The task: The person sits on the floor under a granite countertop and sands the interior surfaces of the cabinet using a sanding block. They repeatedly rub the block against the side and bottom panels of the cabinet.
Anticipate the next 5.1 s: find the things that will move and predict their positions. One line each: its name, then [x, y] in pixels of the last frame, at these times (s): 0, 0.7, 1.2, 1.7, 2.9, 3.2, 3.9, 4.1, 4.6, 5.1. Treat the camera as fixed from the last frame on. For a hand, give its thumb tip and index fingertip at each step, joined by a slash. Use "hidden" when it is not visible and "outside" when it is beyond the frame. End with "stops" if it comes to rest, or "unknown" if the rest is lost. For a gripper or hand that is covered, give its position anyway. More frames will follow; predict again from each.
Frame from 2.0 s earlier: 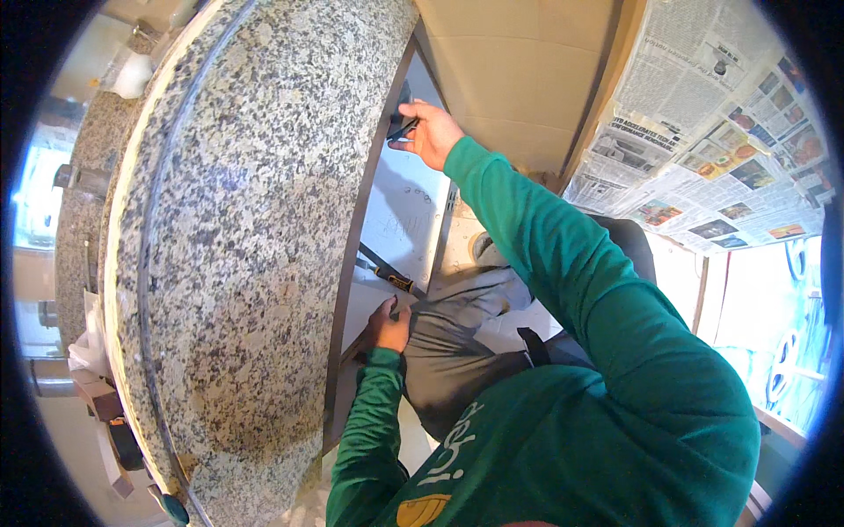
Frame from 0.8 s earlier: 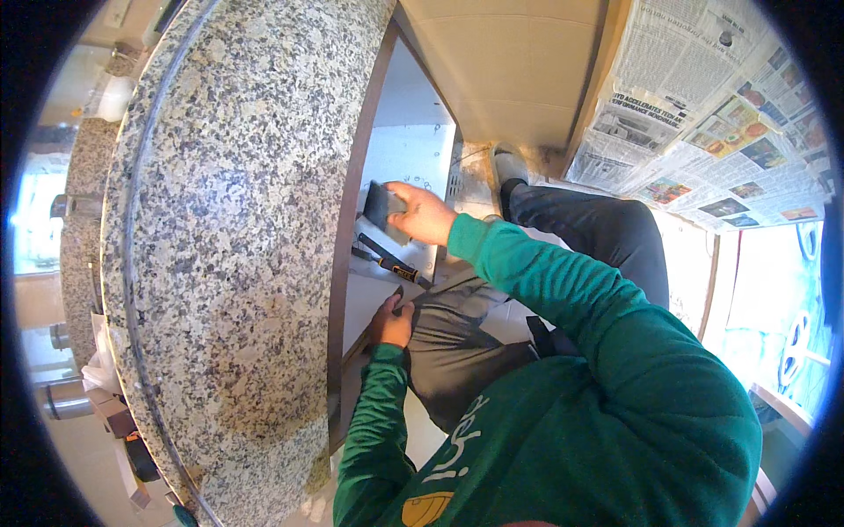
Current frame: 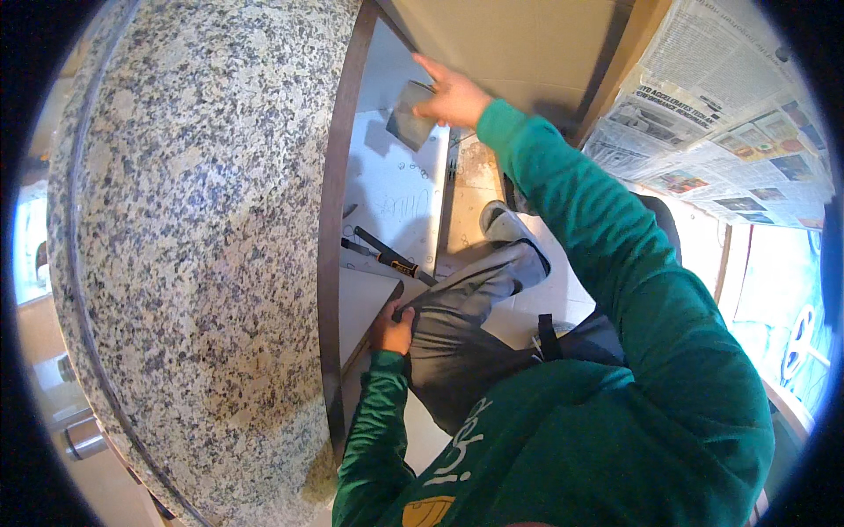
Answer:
dark gray sandpaper piece: [411, 116] [368, 136] [404, 133] [383, 37] [359, 87] [338, 161] [354, 103] [349, 141] [356, 116] [362, 86]
right hand: [418, 110]/[420, 62] [379, 134]/[372, 65] [408, 132]/[411, 102] [388, 35]/[397, 8] [363, 97]/[366, 82] [351, 176]/[355, 143] [358, 117]/[361, 102] [360, 148]/[356, 126] [365, 122]/[360, 108] [373, 82]/[357, 90]

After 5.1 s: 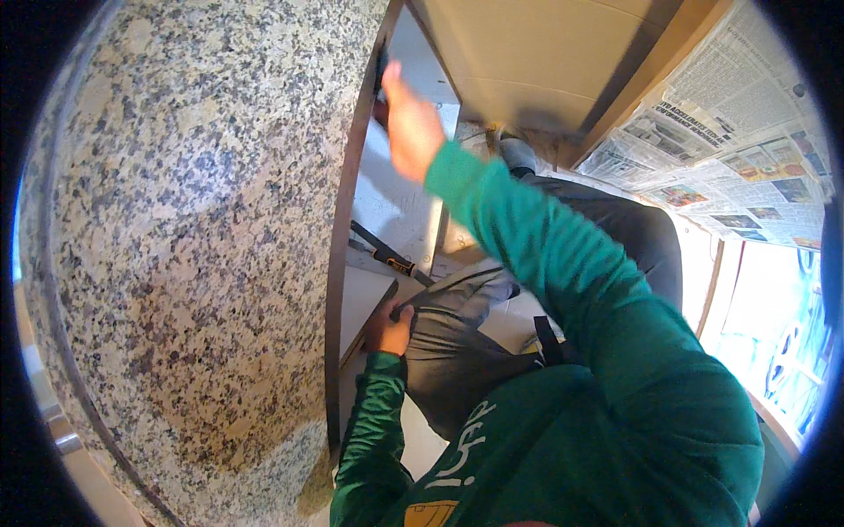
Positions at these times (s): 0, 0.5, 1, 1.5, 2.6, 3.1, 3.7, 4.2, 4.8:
dark gray sandpaper piece: [381, 72] [373, 209] [379, 130] [370, 199] [388, 57] [361, 142] [372, 116] [441, 242] [537, 260]
left hand: [410, 308]/[397, 301] [408, 308]/[397, 301] [409, 307]/[398, 300] [410, 306]/[398, 300] [412, 305]/[399, 299] [411, 304]/[401, 298] [411, 303]/[400, 298] [408, 298]/[397, 293] [390, 269]/[389, 270]
right hand: [396, 69]/[373, 77] [398, 197]/[386, 191] [388, 137]/[387, 135] [382, 210]/[389, 202] [394, 60]/[395, 43] [367, 162]/[376, 127] [378, 122]/[361, 107] [460, 260]/[442, 238] [544, 248]/[534, 253]

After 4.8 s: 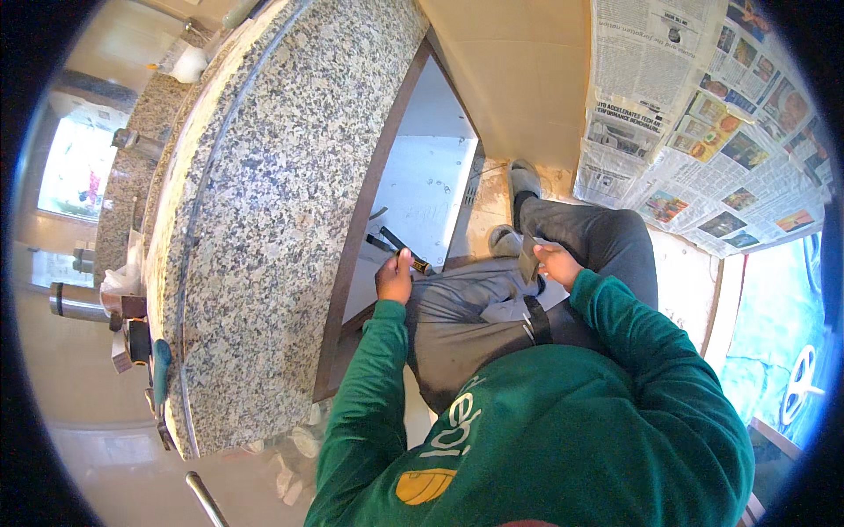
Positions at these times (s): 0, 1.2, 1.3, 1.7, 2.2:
left hand: [406, 251]/[406, 258] [376, 223]/[382, 217] [373, 230]/[381, 225] [364, 268]/[377, 260] [354, 337]/[360, 323]

